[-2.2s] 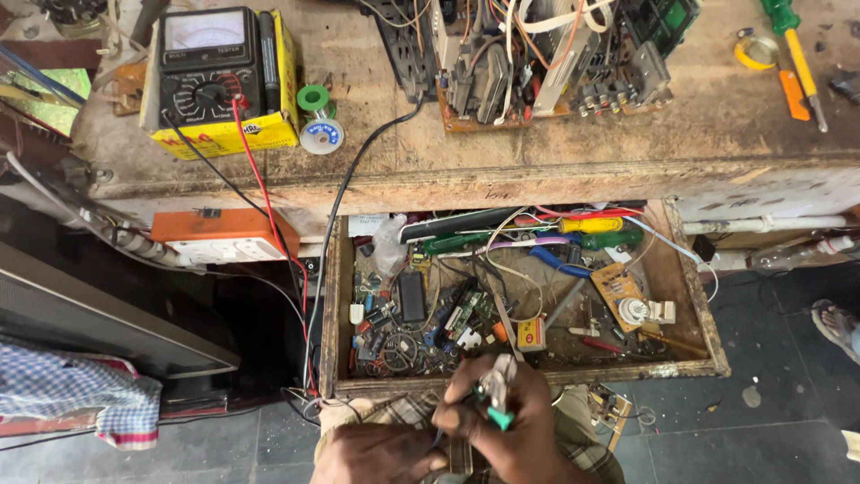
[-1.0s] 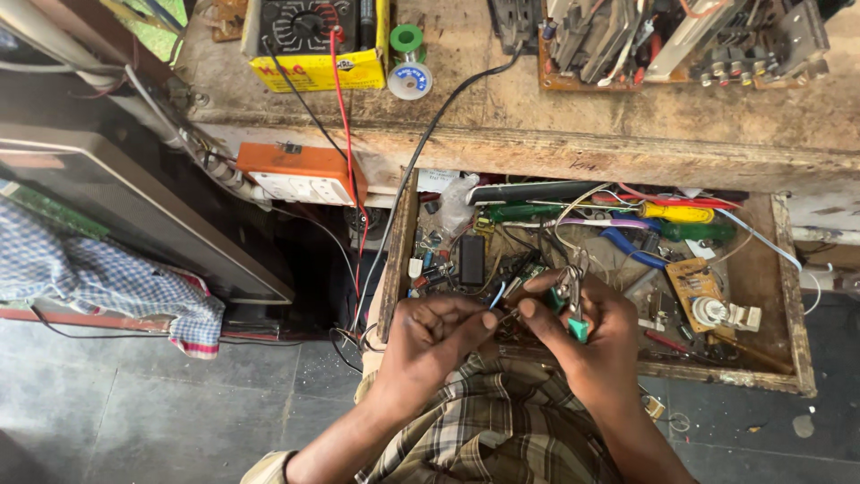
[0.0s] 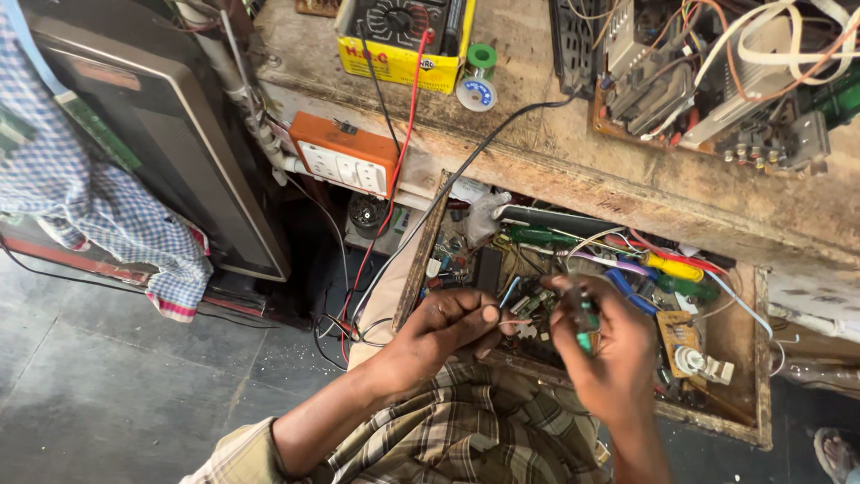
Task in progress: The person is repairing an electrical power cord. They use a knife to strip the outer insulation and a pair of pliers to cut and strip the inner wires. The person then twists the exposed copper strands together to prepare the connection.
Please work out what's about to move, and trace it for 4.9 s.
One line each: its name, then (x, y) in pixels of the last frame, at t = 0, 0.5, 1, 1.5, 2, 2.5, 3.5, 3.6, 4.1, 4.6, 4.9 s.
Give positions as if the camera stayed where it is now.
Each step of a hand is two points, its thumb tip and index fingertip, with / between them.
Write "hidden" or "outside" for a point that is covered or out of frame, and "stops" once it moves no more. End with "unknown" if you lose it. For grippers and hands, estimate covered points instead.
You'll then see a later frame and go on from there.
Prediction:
green-handled wire-cutting pliers: (582, 320) (545, 345) (544, 353) (547, 351) (541, 353) (520, 351) (518, 358) (517, 354) (522, 354) stops
black power cord with blue and brown inner wires: (500, 315) (498, 312) (501, 318) (501, 319) (497, 320) (472, 316) (472, 318) (474, 315) (480, 314) (480, 314) (484, 320)
left hand: (493, 309)/(504, 334) (490, 308)/(498, 332) (496, 314)/(499, 342) (494, 315)/(501, 335) (514, 348)/(481, 352) (509, 340)/(448, 348) (495, 340)/(460, 356) (484, 332)/(474, 353) (480, 326)/(485, 347) (474, 331)/(470, 334) (477, 335)/(480, 309)
right hand: (559, 317)/(564, 286) (533, 345)/(532, 303) (532, 350)/(535, 313) (535, 348)/(544, 314) (527, 349)/(538, 320) (512, 355)/(515, 323) (500, 373)/(495, 354) (500, 375)/(494, 358) (504, 368)/(499, 333) (516, 359)/(521, 312) (516, 358)/(520, 313)

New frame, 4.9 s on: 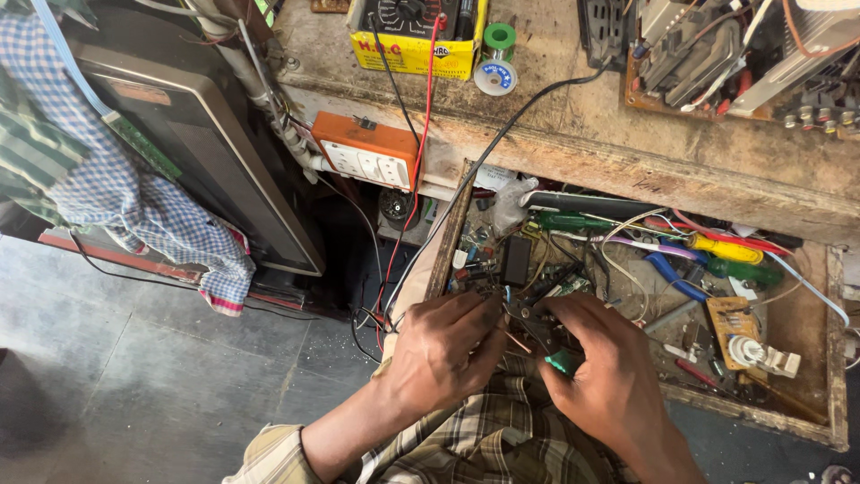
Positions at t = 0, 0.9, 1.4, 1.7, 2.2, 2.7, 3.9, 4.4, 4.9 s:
green-handled wire-cutting pliers: (551, 348) (549, 351) (546, 354) (545, 355) (546, 356) (547, 348) (625, 299) (573, 315) (562, 318)
black power cord with blue and brown inner wires: (507, 315) (497, 317) (487, 324) (486, 322) (488, 321) (489, 313) (488, 352) (463, 282) (461, 282)
left hand: (499, 330)/(501, 303) (520, 339)/(484, 337) (516, 339)/(466, 349) (511, 342)/(460, 348) (512, 341)/(459, 349) (523, 332)/(473, 347) (528, 330)/(506, 351) (503, 289)/(481, 317) (494, 289)/(476, 311)
right hand: (542, 353)/(545, 306) (535, 356)/(531, 326) (531, 354)/(517, 331) (528, 356)/(524, 329) (527, 360)/(518, 334) (538, 347)/(536, 296) (595, 306)/(598, 284) (550, 319)/(557, 278) (541, 323)/(548, 284)

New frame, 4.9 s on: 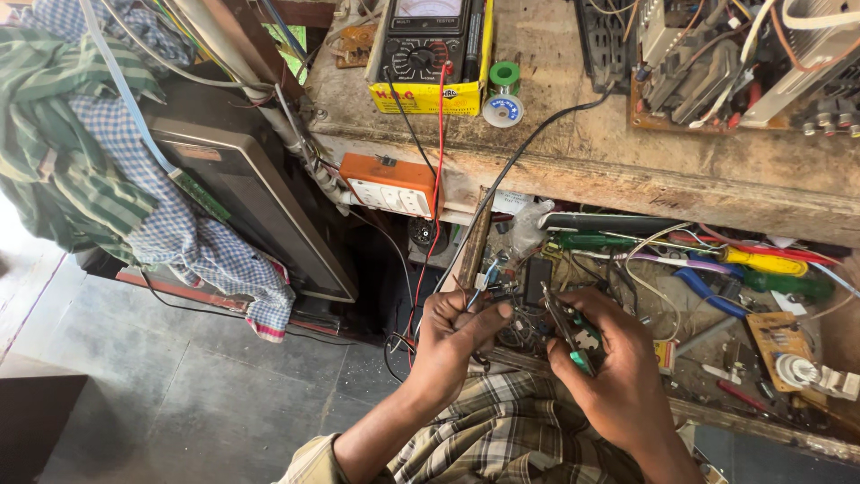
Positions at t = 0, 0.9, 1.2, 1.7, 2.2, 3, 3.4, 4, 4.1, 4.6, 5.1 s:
green-handled wire-cutting pliers: (572, 339) (557, 346) (559, 345) (558, 351) (553, 364) (582, 332) (566, 299) (577, 294) (580, 293) (614, 306) (544, 360)
black power cord with blue and brown inner wires: (472, 305) (514, 298) (513, 302) (505, 314) (497, 327) (478, 314) (510, 306) (509, 317) (510, 319) (493, 298) (493, 307)
left hand: (503, 311)/(487, 333) (510, 315)/(520, 303) (510, 316)/(517, 307) (519, 322)/(512, 330) (534, 340)/(477, 364) (520, 327)/(477, 351) (513, 327)/(510, 329) (509, 333)/(504, 331) (509, 336)/(504, 330) (480, 308)/(493, 318) (481, 310)/(488, 327)
right hand: (552, 344)/(557, 306) (550, 353)/(554, 310) (550, 346)/(561, 313) (549, 352)/(554, 320) (540, 365)/(539, 333) (546, 330)/(552, 306) (518, 301)/(534, 288) (528, 300)/(541, 283) (531, 297)/(545, 282) (580, 306)/(578, 291) (515, 375)/(512, 363)

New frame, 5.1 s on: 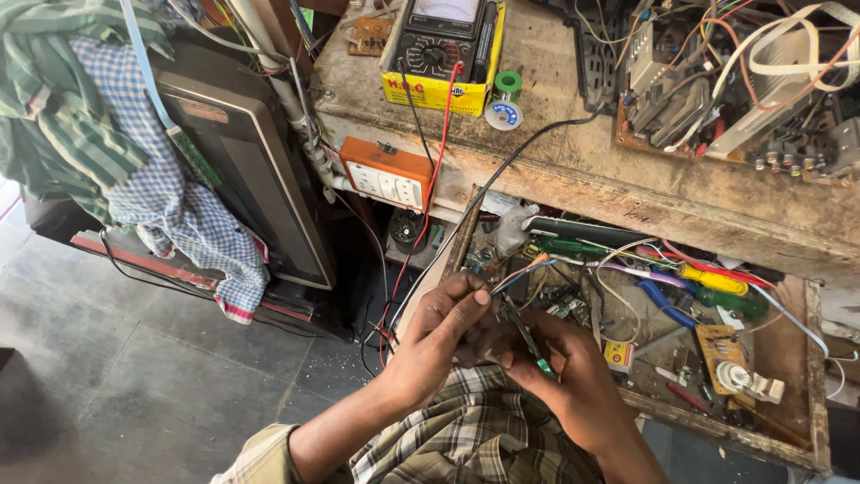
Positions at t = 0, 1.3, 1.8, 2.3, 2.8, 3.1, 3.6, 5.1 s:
green-handled wire-cutting pliers: (533, 347) (529, 349) (522, 347) (549, 351) (572, 338) (576, 332) (550, 360) (548, 328)
black power cord with blue and brown inner wires: (492, 292) (501, 299) (496, 295) (491, 294) (515, 318) (516, 323) (529, 313) (509, 308)
left hand: (481, 293)/(484, 311) (488, 303)/(504, 297) (483, 298)/(515, 299) (478, 296)/(491, 289) (500, 321)/(503, 330) (502, 322)/(507, 328) (517, 324)/(523, 311) (528, 326)/(511, 331)
right hand: (505, 359)/(502, 349) (506, 363)/(502, 354) (503, 364)/(491, 352) (521, 334)/(524, 319) (532, 321)/(535, 303) (534, 316)/(544, 305) (524, 330)/(546, 317) (547, 333)/(549, 304)

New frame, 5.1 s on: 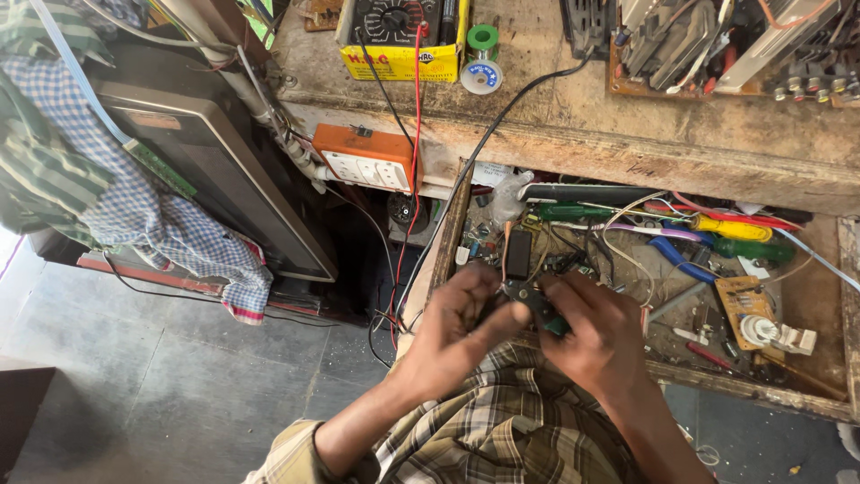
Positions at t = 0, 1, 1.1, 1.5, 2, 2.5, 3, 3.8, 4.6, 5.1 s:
green-handled wire-cutting pliers: (542, 309) (570, 297) (572, 297) (568, 304) (595, 295) (650, 253) (650, 253) (604, 296) (522, 322) (591, 277)
black power cord with blue and brown inner wires: (500, 290) (462, 272) (466, 272) (474, 272) (498, 273) (530, 325) (523, 340) (472, 302) (477, 278) (519, 285)
left hand: (519, 309)/(503, 315) (501, 284)/(470, 306) (501, 286)/(466, 307) (488, 286)/(478, 297) (489, 284)/(505, 297) (513, 334)/(511, 334) (490, 353)/(487, 349) (462, 316)/(473, 305) (454, 276)/(516, 288) (500, 301)/(507, 283)
right hand: (544, 310)/(543, 281) (548, 289)/(557, 282) (551, 289)/(559, 272) (552, 299)/(562, 271) (581, 297)/(601, 254) (545, 330)/(539, 310) (556, 330)/(554, 327) (587, 334)/(606, 260) (501, 336)/(519, 300) (528, 295)/(537, 277)

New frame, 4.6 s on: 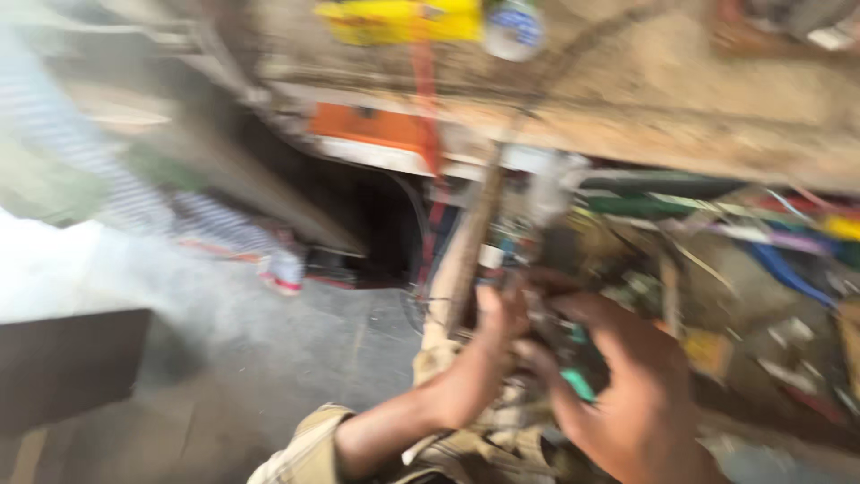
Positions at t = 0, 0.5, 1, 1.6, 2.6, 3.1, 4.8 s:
green-handled wire-cutting pliers: (567, 356) (663, 261) (597, 281) (468, 357) (474, 351) (470, 351) hidden
black power cord with blue and brown inner wires: (511, 280) (566, 297) (447, 280) (420, 313) (421, 320) (420, 320) hidden
left hand: (479, 285)/(562, 286) (538, 326)/(550, 284) (438, 306)/(457, 300) (406, 311)/(432, 304) (402, 318)/(443, 306) (399, 319)/(441, 305) (456, 303)/(466, 289)
right hand: (540, 354)/(565, 311) (578, 276)/(591, 254) (578, 283)/(566, 288) (460, 371)/(452, 344) (471, 368)/(467, 354) (465, 370)/(471, 358) unknown

